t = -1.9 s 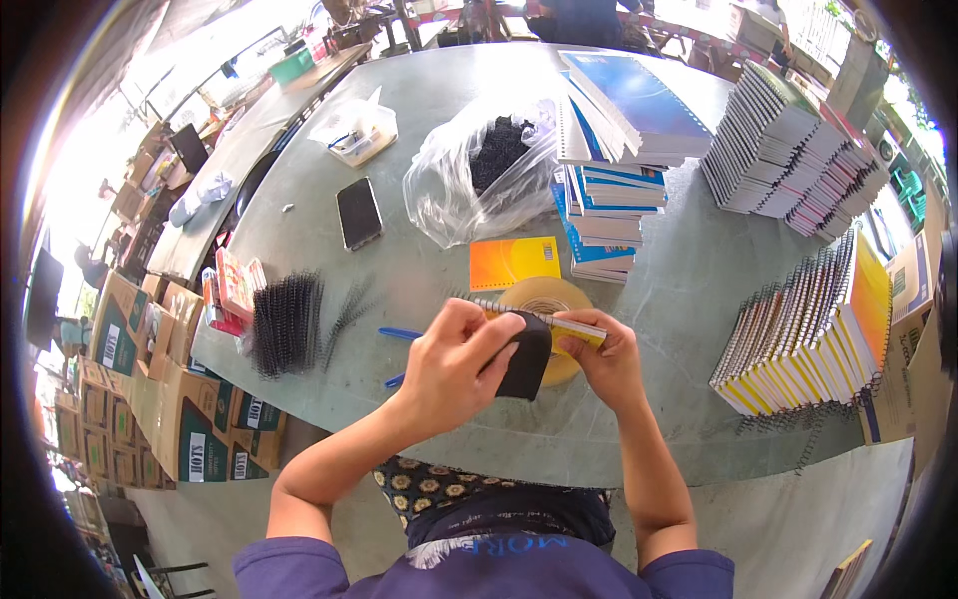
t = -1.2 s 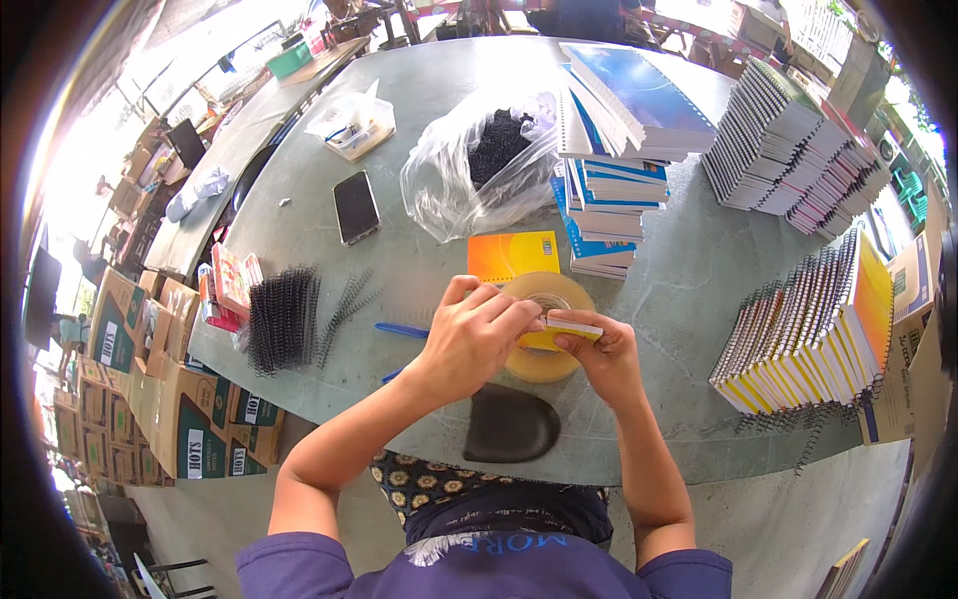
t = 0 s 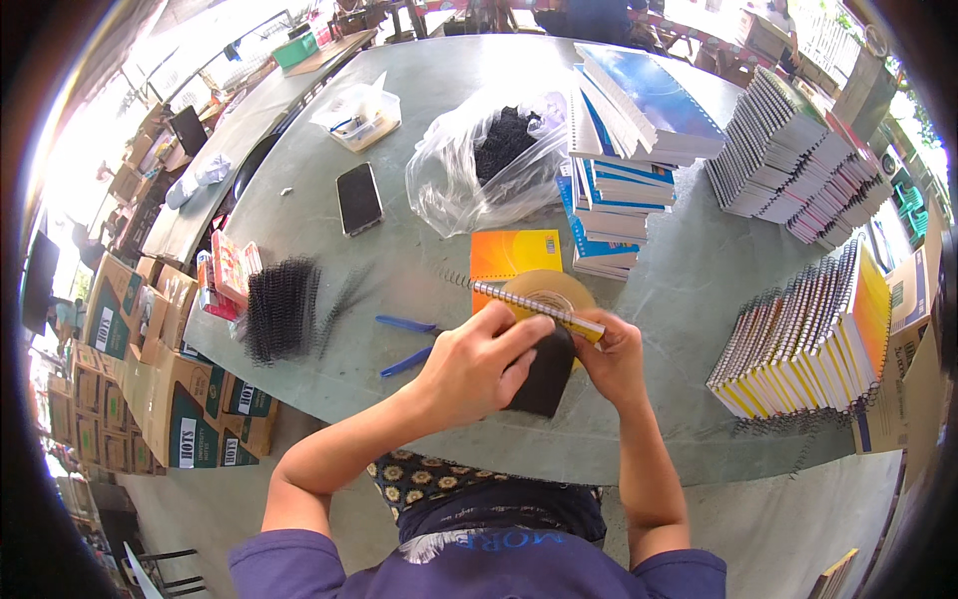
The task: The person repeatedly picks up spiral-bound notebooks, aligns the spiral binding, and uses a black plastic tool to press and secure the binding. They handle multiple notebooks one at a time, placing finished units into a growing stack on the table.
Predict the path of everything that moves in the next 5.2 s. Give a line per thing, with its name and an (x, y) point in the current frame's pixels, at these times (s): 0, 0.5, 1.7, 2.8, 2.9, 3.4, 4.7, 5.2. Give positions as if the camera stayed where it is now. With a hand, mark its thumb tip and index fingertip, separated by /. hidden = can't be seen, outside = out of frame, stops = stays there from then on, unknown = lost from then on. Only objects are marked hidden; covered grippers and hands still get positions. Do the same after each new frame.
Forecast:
black plastic pressing tool: (543, 374) (552, 414) (527, 423) stops
yellow-orange notebook: (536, 310) (528, 329) (574, 326) (882, 308) stops
yellow-orange notebook: (515, 253) (515, 253) (515, 253) (523, 251) (525, 250) (504, 251) (525, 309) (517, 311)
left hand: (526, 357)/(547, 325) (542, 392)/(557, 365) (561, 317)/(581, 276) (490, 283)/(490, 273) (494, 287)/(496, 276) (474, 282)/(475, 273) (383, 269)/(386, 247) (469, 299)/(469, 283)
right hand: (564, 337)/(561, 316) (559, 344)/(553, 317) (604, 338)/(599, 326) (852, 371)/(862, 348) (823, 377)/(829, 357) (536, 337)/(533, 321) (532, 297)/(536, 272) (528, 296)/(526, 289)

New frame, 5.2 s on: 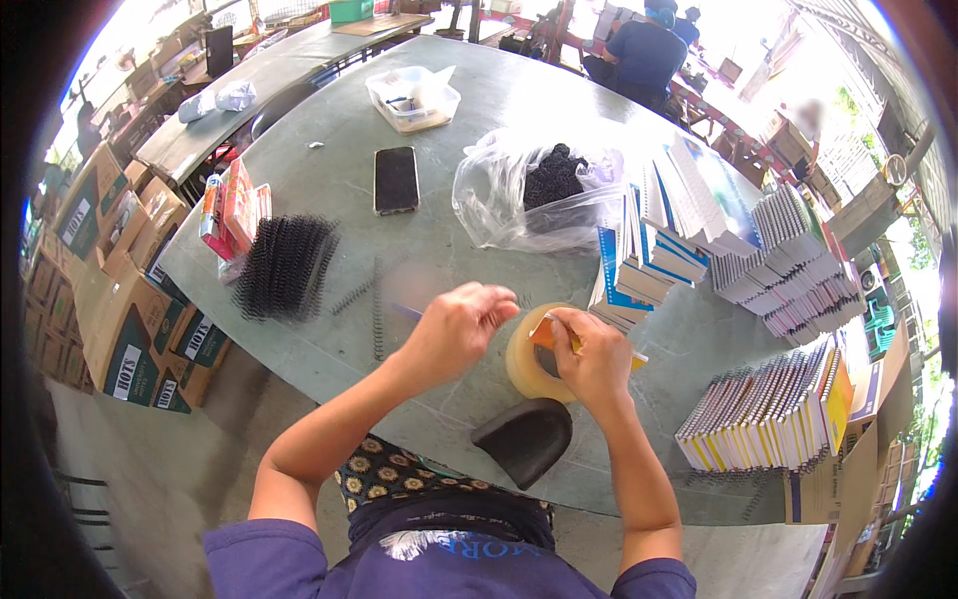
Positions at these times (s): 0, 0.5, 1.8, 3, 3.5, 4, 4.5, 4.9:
black plastic pressing tool: (525, 440) (525, 440) (525, 440) (544, 418) (535, 386) (560, 367) (586, 337) (551, 450)
yellow-orange notebook: (557, 335) (556, 337) (553, 347) (582, 350) (573, 355) (586, 357) (598, 369) (561, 347)
black spiral coil: (486, 322) (487, 368) (520, 322) (526, 307) (528, 325) (540, 310) (554, 326) (564, 337)
left hand: (509, 313)/(510, 298) (525, 309)/(525, 347) (519, 336)/(522, 320) (529, 413)/(550, 374) (529, 363)/(555, 350) (554, 334)/(576, 313) (586, 322)/(608, 304) (559, 427)/(581, 413)
right hand: (559, 324)/(556, 317) (558, 332)/(553, 321) (565, 337)/(561, 322) (601, 364)/(601, 347) (584, 365)/(585, 348) (586, 366)/(588, 347) (579, 374)/(578, 351) (574, 373)/(576, 342)

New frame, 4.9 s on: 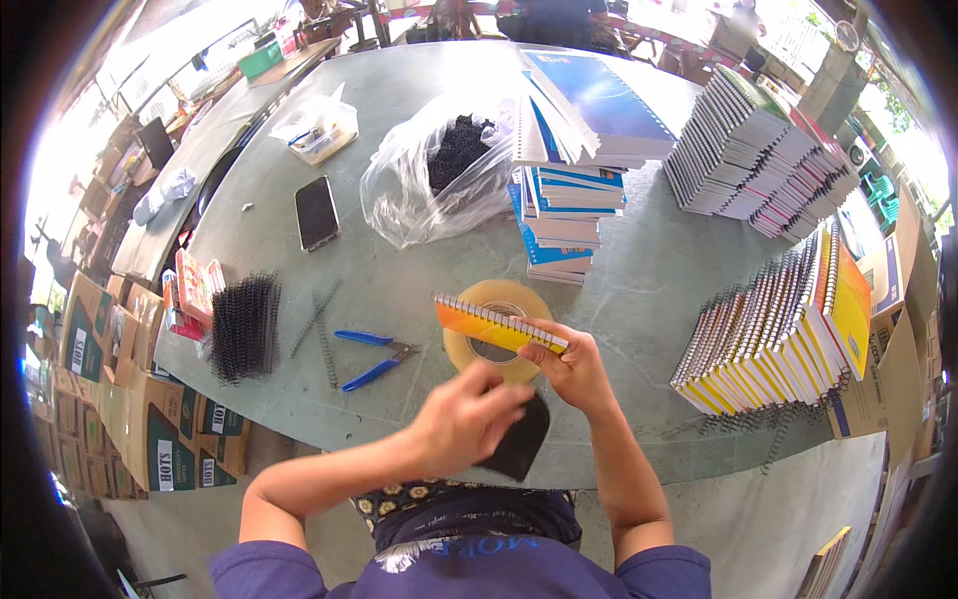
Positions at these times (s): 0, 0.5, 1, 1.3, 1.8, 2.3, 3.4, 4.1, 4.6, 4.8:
black plastic pressing tool: (518, 437) (498, 439) stops
yellow-orange notebook: (498, 328) (517, 334) (534, 337) (485, 318) (451, 360) (627, 280) (836, 298) (866, 248) stops
stack of yellow spiral notebooks: (768, 332) (768, 332) (768, 332) (768, 332) (768, 332) (768, 332) (774, 344) (771, 310) (786, 276) (801, 283)
black spiral coil: (498, 316) (526, 326) (552, 326) (487, 301) (435, 329) (619, 202) (827, 321) (843, 291) hidden hidden
left hand: (513, 414)/(530, 394) (503, 342)/(503, 311) (543, 337)/(549, 316) (558, 358)/(569, 350) (556, 373)/(566, 355) (542, 259)/(569, 216) (844, 206)/(844, 275) (735, 287)/(711, 297) (749, 292)/(730, 279) (616, 326)/(621, 315)
right hand: (520, 351)/(514, 318) (543, 344)/(532, 324) (549, 342)/(549, 332) (559, 347)/(554, 344) (553, 365)/(554, 352) (899, 402)/(883, 361) (869, 287)/(853, 273) (731, 373)/(746, 350) (806, 323)/(780, 310) (806, 430)/(800, 415)

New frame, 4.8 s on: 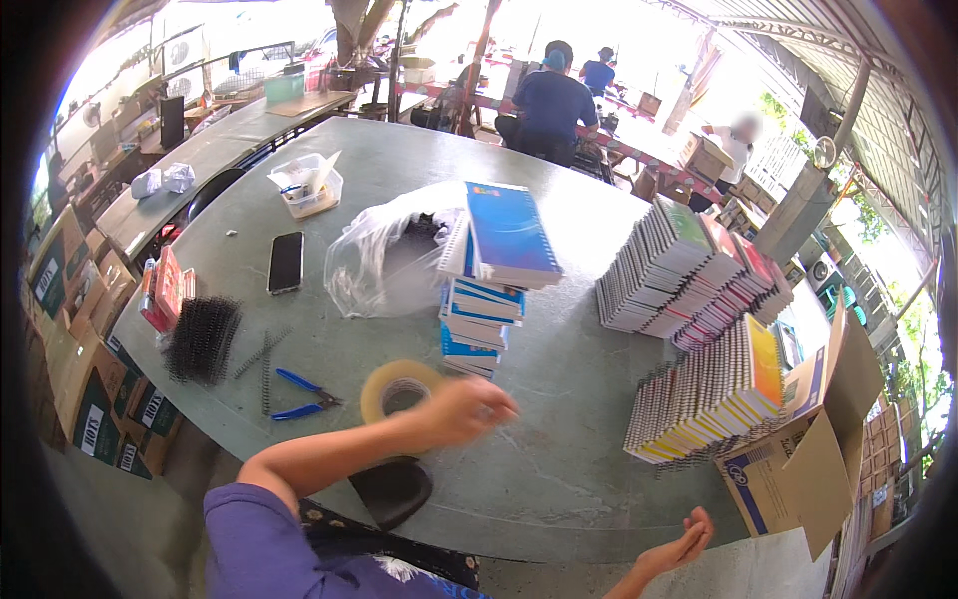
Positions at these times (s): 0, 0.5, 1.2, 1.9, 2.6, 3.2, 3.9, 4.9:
blue notebook: hidden hidden hidden hidden (436, 208) (420, 408) (411, 400) (393, 392)
stack of blue unbound notebooks: (491, 282) (519, 289) (523, 296) (484, 285) (458, 278) (437, 274) stops
black spiral coil: (265, 374) (265, 374) (265, 374) (265, 374) (265, 374) (265, 374) (265, 374) (336, 379)
left hand: (506, 415)/(513, 407) (396, 379)/(398, 372) (401, 386)/(403, 371) (408, 303)/(400, 257) (398, 244)/(414, 212) (398, 408)/(404, 384) (397, 400)/(396, 381) (357, 387)/(356, 376)
right hand: (702, 524)/(698, 511) (541, 322)/(530, 322) (538, 309)/(527, 310) (495, 371)/(491, 379) (489, 322)/(471, 312) (431, 411)/(452, 391) (391, 401)/(396, 387) (394, 382)/(387, 365)

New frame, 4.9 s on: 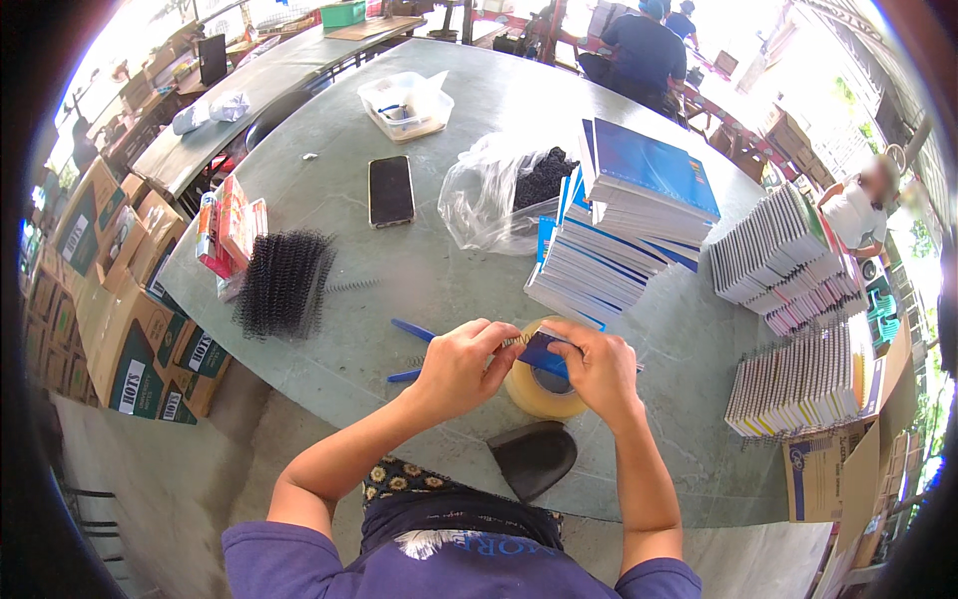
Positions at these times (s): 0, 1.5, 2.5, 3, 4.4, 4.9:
black plastic pressing tool: (534, 458) (522, 355) (571, 316) (564, 329) (534, 449) (534, 449)
blue notebook: (554, 355) (586, 350) (599, 356) (594, 362) (551, 342) (552, 346)
black spiral coil: (509, 344) hidden hidden hidden (551, 332) (546, 329)
left hand: (517, 350)/(515, 336) (519, 366)/(534, 329) (553, 291)/(568, 266) (563, 341)/(585, 323) (609, 388)/(623, 376) (619, 384)/(633, 366)
right hand: (557, 344)/(548, 324) (583, 361)/(585, 342) (581, 366)/(581, 344) (573, 369)/(569, 344) (588, 377)/(588, 366) (601, 377)/(595, 370)

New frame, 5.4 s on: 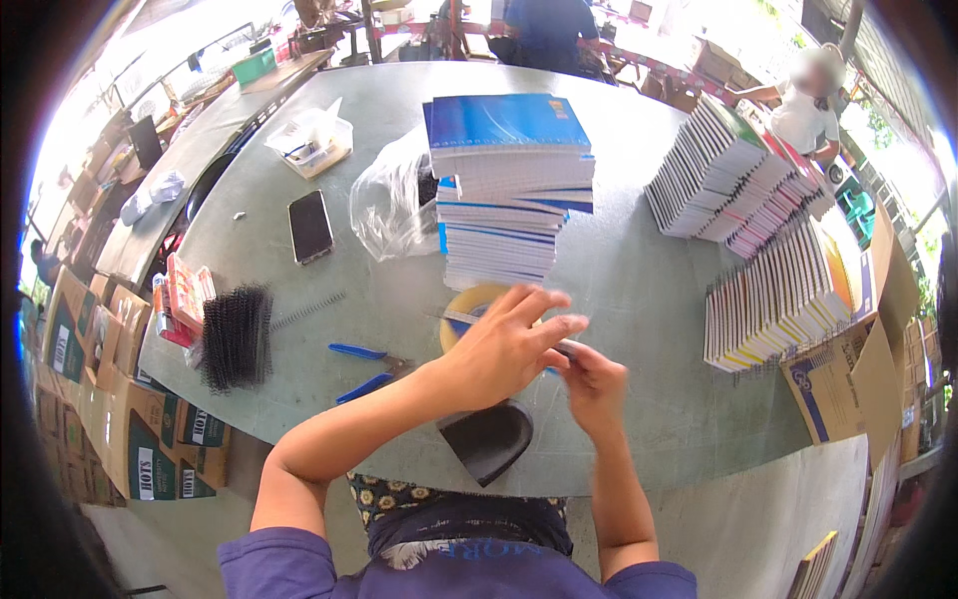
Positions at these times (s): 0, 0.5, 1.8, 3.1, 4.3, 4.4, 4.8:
black plastic pressing tool: (486, 439) (486, 439) (486, 439) (486, 439) (447, 350) (435, 331) (464, 335)
blue notebook: (516, 332) (654, 341) stops
blue notebook: (506, 121) (515, 124) (489, 321) (485, 338) (514, 341) (510, 341) (519, 343)
black spiral coil: (464, 316) (635, 334) stops
black spiral coil: (308, 310) hidden (446, 328) (451, 324) (410, 297) (477, 325) (507, 337)
left hand: (556, 341)/(572, 318) (453, 167)/(461, 133) (438, 348)/(450, 318) (436, 331)/(429, 315) (425, 339)/(429, 312) (416, 324)/(421, 296) (446, 330)/(451, 305)
right hand: (560, 360)/(554, 342) (634, 380)/(644, 362) (485, 320)/(485, 309) (469, 321)/(468, 308) (514, 346)/(513, 325) (510, 348)/(508, 328) (509, 352)/(506, 331)

